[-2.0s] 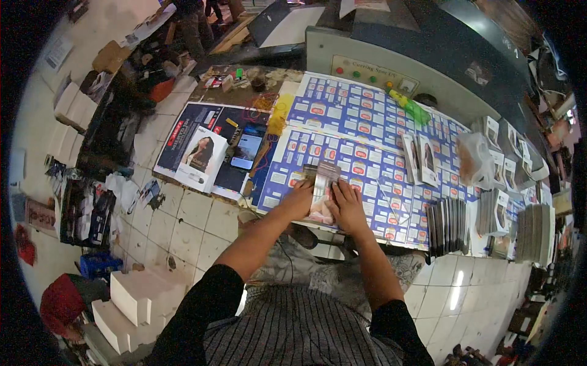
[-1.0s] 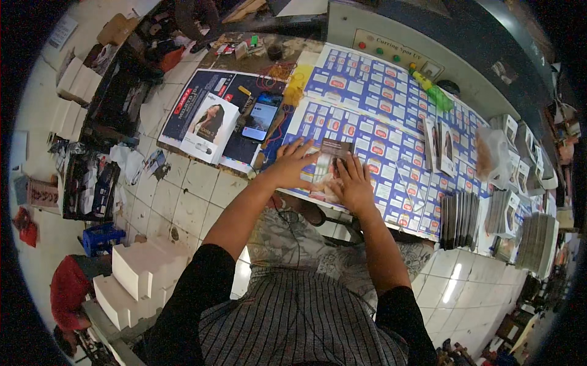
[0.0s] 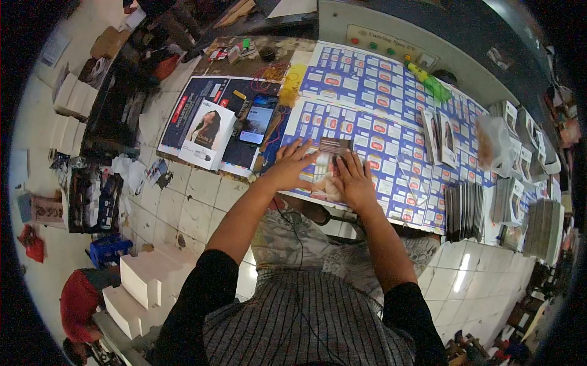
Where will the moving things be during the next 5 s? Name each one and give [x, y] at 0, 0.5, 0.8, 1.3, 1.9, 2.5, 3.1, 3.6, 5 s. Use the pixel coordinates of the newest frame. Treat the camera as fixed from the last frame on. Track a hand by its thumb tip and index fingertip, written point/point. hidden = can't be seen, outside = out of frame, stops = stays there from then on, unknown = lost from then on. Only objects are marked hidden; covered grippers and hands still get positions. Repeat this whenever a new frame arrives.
batch of glossy brochures: [329, 170] [328, 169] [329, 168] [330, 169] [329, 168] [433, 126] [430, 137] stops
batch of glossy brochures: hidden hidden hidden hidden hidden hidden [486, 203] [454, 201] [346, 168]
clear plastic creasing tool: [413, 188] [407, 176] [407, 182] [377, 143] [396, 182] hidden hidden hidden hidden
left hand: [312, 188]/[318, 151] [313, 188]/[318, 150] [310, 187]/[320, 147] [309, 188]/[326, 151] [307, 188]/[323, 151] [308, 191]/[314, 149] [309, 189]/[317, 150] [356, 199]/[356, 174] [330, 177]/[340, 159]
right hand: [334, 177]/[340, 155] [391, 172]/[405, 159] [396, 182]/[406, 165] [371, 148]/[372, 131] [381, 184]/[385, 168] [417, 144]/[425, 130] [486, 195]/[489, 201] [442, 212]/[451, 200] [362, 177]/[368, 168]

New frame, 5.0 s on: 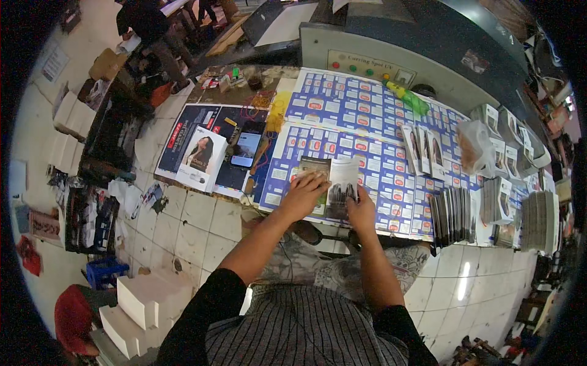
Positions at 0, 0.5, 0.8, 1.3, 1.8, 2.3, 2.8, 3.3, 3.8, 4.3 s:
batch of glossy brochures: [330, 187] [320, 186] [314, 185] [312, 186] [310, 186] stops
clear plastic creasing tool: hidden hidden hidden [371, 197] [371, 197] [371, 197] [374, 192] [347, 162] [345, 165] [361, 188]
left hand: [316, 197]/[324, 178] [320, 206]/[322, 179] [300, 189]/[302, 169] [295, 195]/[296, 170] [294, 203]/[297, 172] [292, 203]/[297, 173] [291, 202]/[306, 173] [288, 203]/[308, 178] [287, 203]/[308, 176] [285, 201]/[303, 176]
right hand: [346, 194]/[351, 184] [327, 193]/[328, 179] [321, 194]/[323, 176] [309, 202]/[313, 179] [306, 203]/[312, 179] [309, 200]/[313, 179] [366, 198]/[377, 182] [338, 166]/[341, 149] [339, 170]/[334, 153] [348, 199]/[346, 181]

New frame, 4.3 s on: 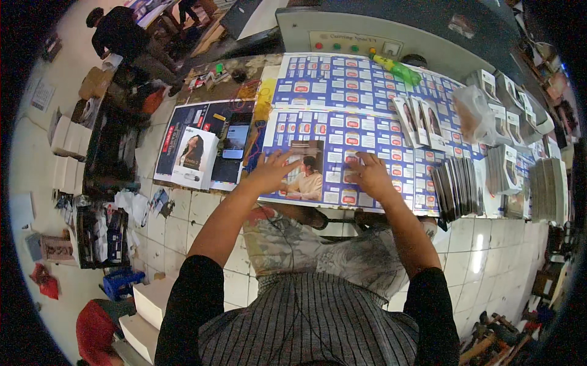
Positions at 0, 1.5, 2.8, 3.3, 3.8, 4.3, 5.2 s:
batch of glossy brochures: hidden hidden hidden hidden [483, 172] [427, 192] [324, 172]
pile of folded white brochures: [427, 124] [411, 126] [405, 130] [408, 129] [419, 125] stops
clear plastic creasing tool: [359, 167] hidden hidden hidden hidden hidden [393, 174]
left hand: [285, 188]/[299, 160] [350, 148]/[340, 134] [397, 146]/[395, 119] [381, 139]/[365, 111] [285, 154]/[275, 131] [352, 201]/[355, 181] [317, 179]/[325, 176]
right hand: [348, 180]/[343, 162] [419, 127]/[436, 128] [408, 144]/[412, 127] [416, 132]/[425, 124] [480, 171]/[489, 172] [423, 182]/[415, 175] [328, 189]/[345, 166]

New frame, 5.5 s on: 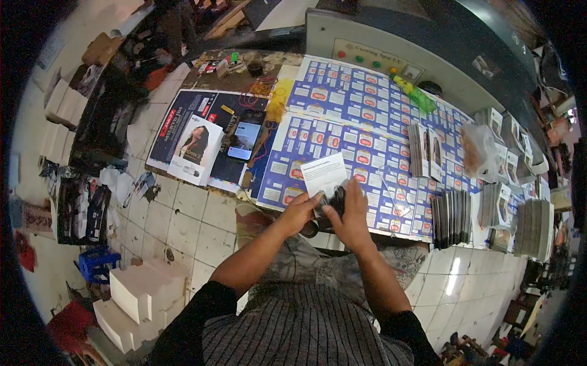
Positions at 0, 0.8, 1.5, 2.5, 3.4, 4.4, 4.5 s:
left hand: [318, 191]/[326, 186] [313, 194]/[323, 187] [316, 191]/[308, 161] [306, 186]/[306, 167] unknown
right hand: [326, 206]/[351, 180] [327, 205]/[346, 183] [362, 191]/[366, 183] [331, 190]/[337, 170] [325, 185]/[326, 167] [320, 191]/[328, 166] [320, 191]/[328, 166]

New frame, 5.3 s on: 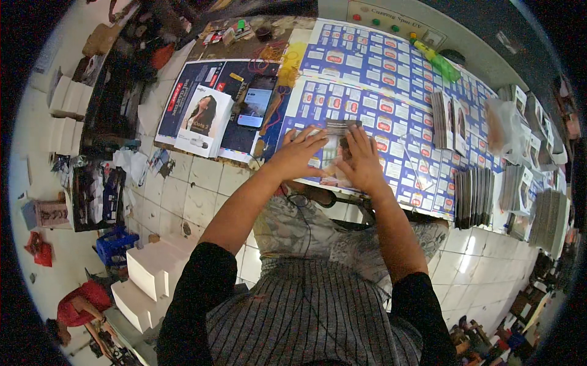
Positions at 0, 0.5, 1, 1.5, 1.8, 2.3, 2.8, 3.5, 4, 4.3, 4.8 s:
batch of glossy brochures: [337, 153] [338, 154] [336, 155] [336, 154] [335, 152] [434, 93] [420, 118] stops
batch of glossy brochures: hidden hidden hidden hidden hidden hidden hidden [392, 150] [342, 161] [351, 160] [344, 155]
clear plastic creasing tool: [421, 183] [414, 162] [394, 122] [390, 181] hidden hidden hidden hidden [423, 184] [433, 187] [433, 187]
left hand: [323, 174]/[326, 138] [318, 173]/[343, 137] [317, 176]/[342, 138] [315, 174]/[338, 137] [312, 170]/[326, 139] [318, 171]/[319, 137] [317, 169]/[316, 137] [369, 178]/[373, 166] [329, 159]/[336, 160] [338, 161]/[345, 163] [331, 158]/[340, 160]
right hand: [337, 159]/[349, 131] [399, 159]/[414, 142] [382, 125]/[384, 106] [383, 189]/[377, 173] [346, 166]/[366, 147] [436, 123]/[443, 102] [484, 159]/[499, 165] [398, 181]/[397, 176] [402, 192]/[422, 176] [353, 178]/[376, 153] [345, 175]/[368, 150]

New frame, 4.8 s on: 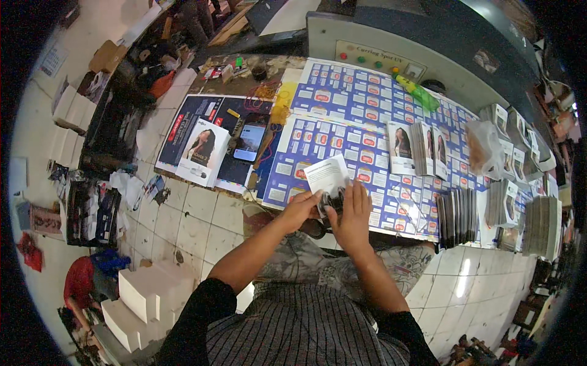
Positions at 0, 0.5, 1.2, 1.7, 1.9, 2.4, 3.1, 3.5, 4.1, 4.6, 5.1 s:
batch of glossy brochures: [330, 186] [334, 192] [341, 190] [332, 191] [326, 190] [318, 188] stops
clear plastic creasing tool: [415, 210] [415, 210] [415, 210] [415, 210] [415, 210] [415, 210] [415, 210] [415, 210] [415, 210] [350, 189] [355, 156]
left hand: [319, 189]/[327, 191] [315, 183]/[313, 170] [340, 196]/[342, 177] [318, 185]/[320, 168] [309, 186]/[310, 167] [305, 185]/[309, 164] [310, 192]/[311, 169] [312, 204]/[312, 169] [312, 204]/[313, 168] [307, 205]/[326, 171] [305, 205]/[326, 173]
right hand: [331, 204]/[351, 181] [354, 193]/[358, 184] [376, 182]/[362, 183] [337, 186]/[345, 166] [329, 185]/[337, 163] [319, 187]/[325, 164] [322, 186]/[327, 165] [323, 186]/[328, 165] [327, 184]/[333, 164] [334, 197]/[333, 183] [342, 156]/[347, 146]

